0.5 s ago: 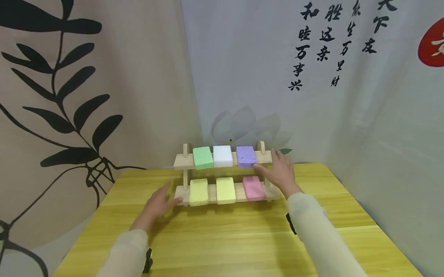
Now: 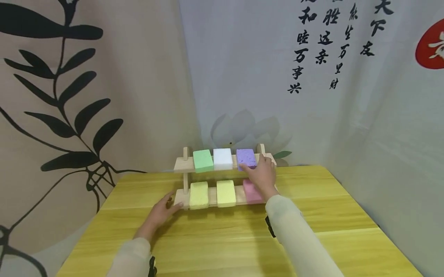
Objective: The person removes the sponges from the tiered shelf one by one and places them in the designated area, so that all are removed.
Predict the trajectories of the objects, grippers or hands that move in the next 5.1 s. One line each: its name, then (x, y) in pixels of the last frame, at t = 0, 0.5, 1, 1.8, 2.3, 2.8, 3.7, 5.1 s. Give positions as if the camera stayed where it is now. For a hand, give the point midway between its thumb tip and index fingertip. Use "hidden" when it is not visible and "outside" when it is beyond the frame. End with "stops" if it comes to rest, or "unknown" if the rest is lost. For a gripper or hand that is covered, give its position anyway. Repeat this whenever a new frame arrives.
purple sponge: (246, 158) (246, 158) (257, 154) (297, 167) (294, 187) stops
white sponge: (223, 158) (223, 158) (223, 158) (223, 158) (223, 158) (223, 158) (222, 158) (265, 144)
right hand: (247, 158) (242, 163) (255, 158) (295, 172) (293, 191) (294, 187) (222, 158) (263, 148)

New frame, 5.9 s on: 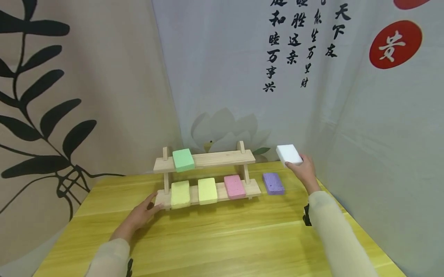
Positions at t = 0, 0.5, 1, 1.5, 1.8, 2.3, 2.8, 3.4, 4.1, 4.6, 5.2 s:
white sponge: (289, 155) (292, 174) (290, 180) stops
green sponge: (183, 159) (183, 159) (183, 159) (183, 159) (183, 159) (183, 159) (183, 159) (183, 159) (184, 159) (199, 153) (232, 141)
right hand: (288, 158) (291, 177) (289, 183) (288, 178) (281, 166) (253, 151) (216, 152) (182, 161) (182, 163) (198, 157) (233, 145)

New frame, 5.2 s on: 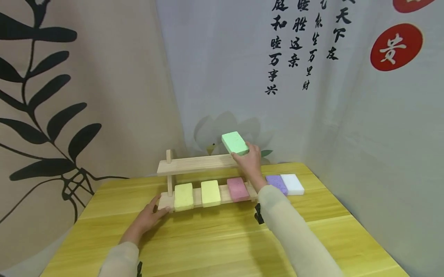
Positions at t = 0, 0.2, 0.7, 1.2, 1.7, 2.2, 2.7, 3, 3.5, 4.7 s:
green sponge: (234, 143) (257, 139) (307, 153) (311, 177) (306, 182) stops
right hand: (235, 148) (257, 144) (306, 157) (311, 181) (308, 185) (302, 174) (275, 168) (255, 176) (237, 189) (241, 194)

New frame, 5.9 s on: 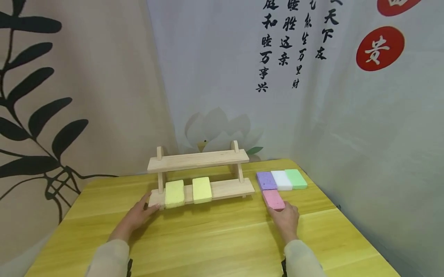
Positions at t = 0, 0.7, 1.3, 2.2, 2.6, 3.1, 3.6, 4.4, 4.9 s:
yellow sponge: (202, 189) (202, 189) (202, 189) (201, 189) (200, 188) (207, 188) (243, 185) (294, 195) (289, 198)
right hand: (272, 206) (271, 200) (245, 187) (202, 189) (196, 192) (205, 192) (243, 191) (294, 200) (289, 202)

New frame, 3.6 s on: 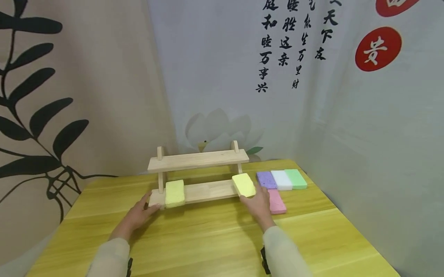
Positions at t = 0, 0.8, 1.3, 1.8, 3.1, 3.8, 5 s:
yellow sponge: (243, 185) (293, 195) (289, 198) stops
yellow sponge: (175, 193) (175, 193) (175, 193) (175, 193) (175, 192) (195, 187) hidden
right hand: (243, 190) (293, 199) (289, 202) (275, 187) (171, 196) (194, 193) unknown

